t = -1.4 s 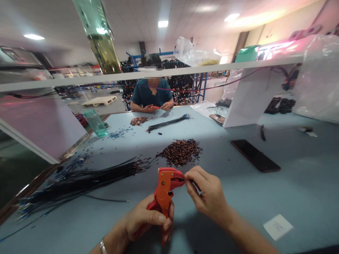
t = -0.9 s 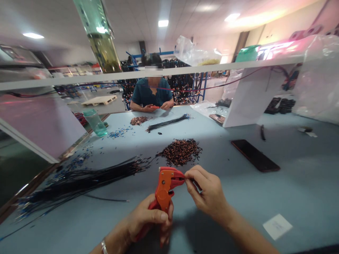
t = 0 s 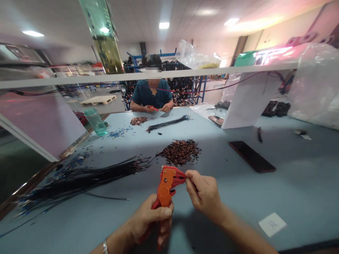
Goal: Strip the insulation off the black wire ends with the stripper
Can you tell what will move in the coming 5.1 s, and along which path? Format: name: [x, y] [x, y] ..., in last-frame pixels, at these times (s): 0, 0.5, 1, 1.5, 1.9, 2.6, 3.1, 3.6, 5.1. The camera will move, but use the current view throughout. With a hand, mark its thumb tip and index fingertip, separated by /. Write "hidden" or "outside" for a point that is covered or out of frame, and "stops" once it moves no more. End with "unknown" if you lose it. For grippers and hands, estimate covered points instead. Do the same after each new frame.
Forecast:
orange and red wire stripper: [165, 190] [163, 187] [151, 174] [160, 182] [155, 182] [172, 199] [173, 199] [172, 199] [145, 171]
short black wire: [186, 177] [184, 175] [185, 171] [184, 173] [177, 177] [182, 184] [182, 184] [182, 183] [182, 174]
left hand: [172, 211]/[166, 217] [171, 205]/[163, 211] [157, 187]/[161, 187] [166, 204]/[170, 198] [167, 197]/[166, 193] [163, 201]/[168, 190] [163, 202]/[168, 191] [163, 202]/[168, 194] [153, 182]/[155, 182]
right hand: [189, 178]/[184, 180] [187, 177]/[183, 180] [189, 172]/[186, 174] [186, 173]/[185, 177] [180, 180]/[180, 184] [178, 193]/[181, 196] [179, 193]/[181, 196] [178, 193]/[180, 197] [184, 176]/[185, 181]

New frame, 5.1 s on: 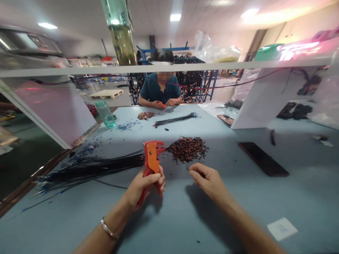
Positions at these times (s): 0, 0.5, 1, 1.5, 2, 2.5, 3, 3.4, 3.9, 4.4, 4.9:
orange and red wire stripper: [153, 163] [167, 177] [170, 181] [172, 183] [172, 183] [172, 183] [172, 184] [171, 182] [162, 174] [158, 167] [162, 175]
left hand: [161, 175]/[162, 175] [167, 196]/[173, 195] [171, 203]/[177, 201] [172, 207]/[177, 204] [172, 207]/[176, 205] [174, 205]/[173, 208] [178, 203]/[173, 208] [179, 198]/[171, 205] [167, 186]/[164, 193] [165, 183]/[168, 179] [175, 194]/[173, 187]
right hand: [191, 172]/[191, 177] [193, 170]/[190, 173] [194, 171]/[189, 173] [194, 172]/[191, 174] [194, 173]/[190, 175] [195, 174]/[190, 176] [195, 173]/[190, 176] [195, 174]/[189, 175] [195, 168]/[192, 172] [194, 168]/[191, 169] [191, 172]/[188, 175]

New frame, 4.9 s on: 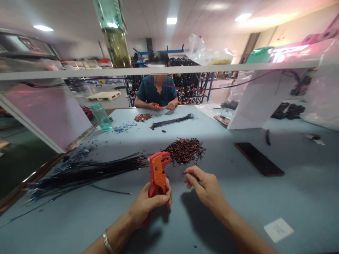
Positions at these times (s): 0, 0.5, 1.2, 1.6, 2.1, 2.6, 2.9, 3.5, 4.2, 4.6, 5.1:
orange and red wire stripper: [158, 179] [169, 193] [177, 198] [177, 198] [176, 198] [176, 198] [175, 198] [174, 193] [153, 170] [144, 166] [143, 167]
short black wire: [185, 174] [188, 177] [187, 183] [187, 184] [187, 184] [186, 183] [185, 182] [184, 181] [183, 179] [175, 188] [178, 175]
left hand: [171, 198]/[169, 190] [171, 201]/[170, 198] [165, 201]/[170, 191] [165, 201]/[171, 191] [163, 202]/[170, 192] [164, 201]/[170, 196] [164, 201]/[168, 200] [166, 201]/[167, 203] [157, 182]/[161, 183] [149, 173]/[153, 172] [149, 174]/[152, 173]
right hand: [188, 175]/[185, 178] [184, 178]/[183, 184] [179, 193]/[183, 196] [178, 196]/[179, 197] [178, 197]/[180, 200] [178, 196]/[180, 201] [177, 197]/[179, 201] [180, 196]/[181, 202] [185, 179]/[180, 184] [179, 186]/[174, 190] [180, 176]/[179, 179]

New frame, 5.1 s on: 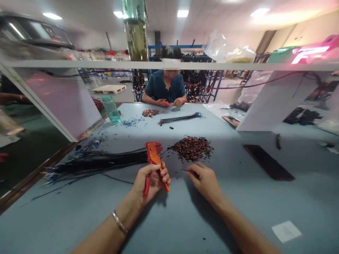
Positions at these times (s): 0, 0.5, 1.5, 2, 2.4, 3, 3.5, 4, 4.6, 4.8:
orange and red wire stripper: [155, 159] [155, 160] [164, 159] [161, 160] [162, 160] [170, 167] [175, 174] [176, 177] [170, 170] [178, 181]
short black wire: [186, 170] [186, 167] [211, 244] [192, 214] [190, 193] [194, 162] [195, 165] stops
left hand: [161, 166]/[164, 166] [162, 168]/[165, 167] [169, 173]/[171, 172] [167, 171]/[170, 170] [167, 172]/[170, 171] [173, 188]/[178, 181] [174, 200]/[182, 190] [176, 204]/[182, 193] [169, 181]/[170, 175] [170, 188]/[175, 178]
right hand: [188, 171]/[186, 174] [188, 169]/[186, 170] [214, 234]/[216, 244] [201, 210]/[202, 216] [199, 186]/[199, 191] [195, 162]/[196, 170] [199, 167]/[195, 169] [199, 168]/[195, 170] [199, 167]/[196, 171] [196, 169]/[193, 173]

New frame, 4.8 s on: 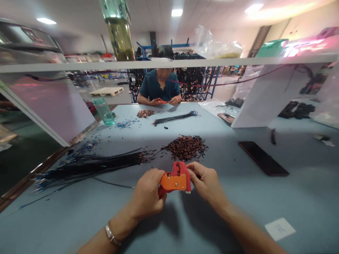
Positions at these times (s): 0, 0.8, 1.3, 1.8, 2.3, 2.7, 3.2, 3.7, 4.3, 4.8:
orange and red wire stripper: [171, 182] [171, 183] [168, 184] [168, 186] [173, 186] [170, 183] [165, 181] [169, 187] stops
left hand: [162, 190]/[167, 180] [162, 188]/[166, 176] [169, 214]/[173, 200] [164, 217]/[175, 200] [167, 205]/[186, 183] [181, 205]/[184, 193] [179, 202]/[176, 195] [181, 211]/[181, 200] [182, 215]/[181, 203] [182, 217]/[184, 204]
right hand: [187, 169]/[184, 174] [188, 166]/[187, 170] [192, 167]/[191, 170] [188, 174]/[188, 177] [189, 171]/[189, 176] [189, 169]/[188, 173] [197, 168]/[192, 168] [200, 171]/[195, 172] [197, 172]/[192, 175] [198, 172]/[192, 176]

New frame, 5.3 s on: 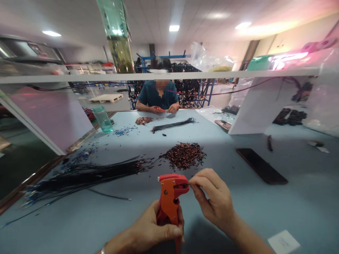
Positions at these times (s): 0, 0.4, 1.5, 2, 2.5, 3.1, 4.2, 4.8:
orange and red wire stripper: [168, 203] [168, 203] [168, 201] [168, 201] [168, 200] [168, 201] [168, 198] [166, 196]
left hand: [182, 233]/[181, 225] [183, 230]/[179, 225] [183, 223]/[176, 227] [183, 224]/[177, 226] [183, 223]/[177, 224] [183, 223]/[177, 224] [183, 216]/[177, 225] [181, 208]/[173, 216]

